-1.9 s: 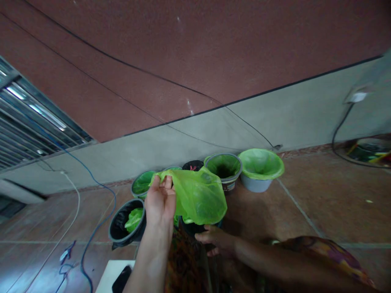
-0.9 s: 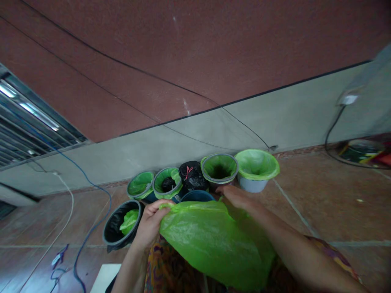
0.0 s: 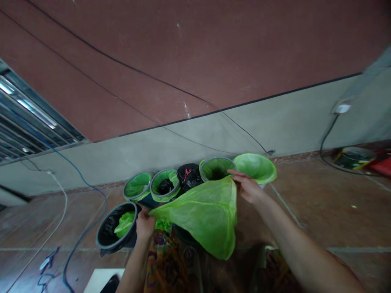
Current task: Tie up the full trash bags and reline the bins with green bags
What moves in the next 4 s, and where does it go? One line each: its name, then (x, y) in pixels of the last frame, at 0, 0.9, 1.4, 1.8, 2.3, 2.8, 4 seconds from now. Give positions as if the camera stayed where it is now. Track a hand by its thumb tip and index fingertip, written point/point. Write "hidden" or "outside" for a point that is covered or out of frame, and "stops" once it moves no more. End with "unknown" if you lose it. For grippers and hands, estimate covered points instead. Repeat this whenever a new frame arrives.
green plastic trash bag: (205, 213) (193, 222) (184, 219) (189, 225) (190, 227) (187, 209) (189, 218)
right hand: (230, 178)/(228, 172) (213, 222)/(209, 222) (195, 223)/(193, 235) (198, 236)/(190, 222) (211, 210)/(208, 211) (212, 193)/(211, 189) (210, 200)/(209, 202)

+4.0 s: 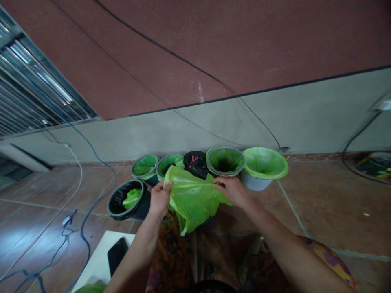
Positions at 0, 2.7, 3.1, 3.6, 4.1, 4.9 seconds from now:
green plastic trash bag: (192, 199) (197, 204) (199, 204) (198, 203) (195, 200) (201, 200)
left hand: (176, 182)/(175, 182) (199, 224)/(206, 225) (194, 198)/(190, 193) (188, 185)/(191, 184) (183, 180)/(183, 184) (186, 184)/(186, 188)

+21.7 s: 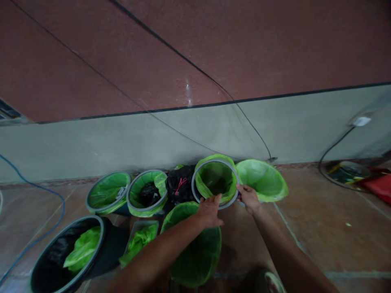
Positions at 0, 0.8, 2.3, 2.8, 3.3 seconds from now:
grey bin rim ring: (216, 184) (185, 172) (180, 165) (168, 172) (160, 178)
left hand: (223, 224)/(220, 195) (190, 187)/(193, 180) (185, 181)/(188, 173) (174, 185)/(176, 180) (169, 192)/(169, 188)
right hand: (236, 184)/(238, 190) (227, 173)/(229, 166) (215, 156)/(218, 162) (238, 182)/(236, 179) (235, 182)/(239, 187)

